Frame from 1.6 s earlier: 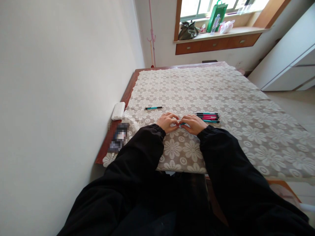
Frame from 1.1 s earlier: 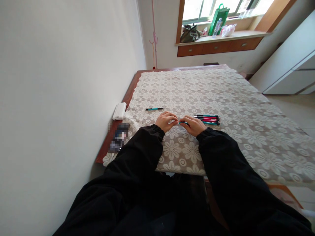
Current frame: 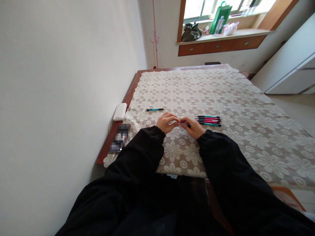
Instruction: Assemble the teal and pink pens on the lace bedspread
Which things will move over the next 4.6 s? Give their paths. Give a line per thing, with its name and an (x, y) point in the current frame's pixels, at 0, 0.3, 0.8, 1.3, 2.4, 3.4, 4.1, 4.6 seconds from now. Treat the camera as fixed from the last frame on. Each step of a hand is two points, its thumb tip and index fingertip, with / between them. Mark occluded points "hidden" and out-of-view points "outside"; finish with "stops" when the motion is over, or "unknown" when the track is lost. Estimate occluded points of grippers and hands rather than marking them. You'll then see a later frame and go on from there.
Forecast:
teal pen barrel: (186, 124) (185, 125) (189, 121) (191, 119) (188, 120) (184, 123) stops
left hand: (180, 123)/(179, 122) (180, 124)/(177, 123) (177, 127)/(179, 124) (177, 126)/(177, 126) (175, 119)/(176, 119) (177, 124)/(178, 122) stops
right hand: (181, 124)/(180, 123) (180, 127)/(179, 125) (188, 118)/(188, 113) (189, 116)/(189, 114) (185, 121)/(183, 120) (181, 126)/(179, 124) stops

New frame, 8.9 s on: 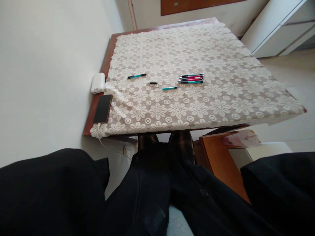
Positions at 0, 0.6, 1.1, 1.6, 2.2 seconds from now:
small black corded controller: hidden (191, 147) (165, 138) (163, 136) (165, 142)

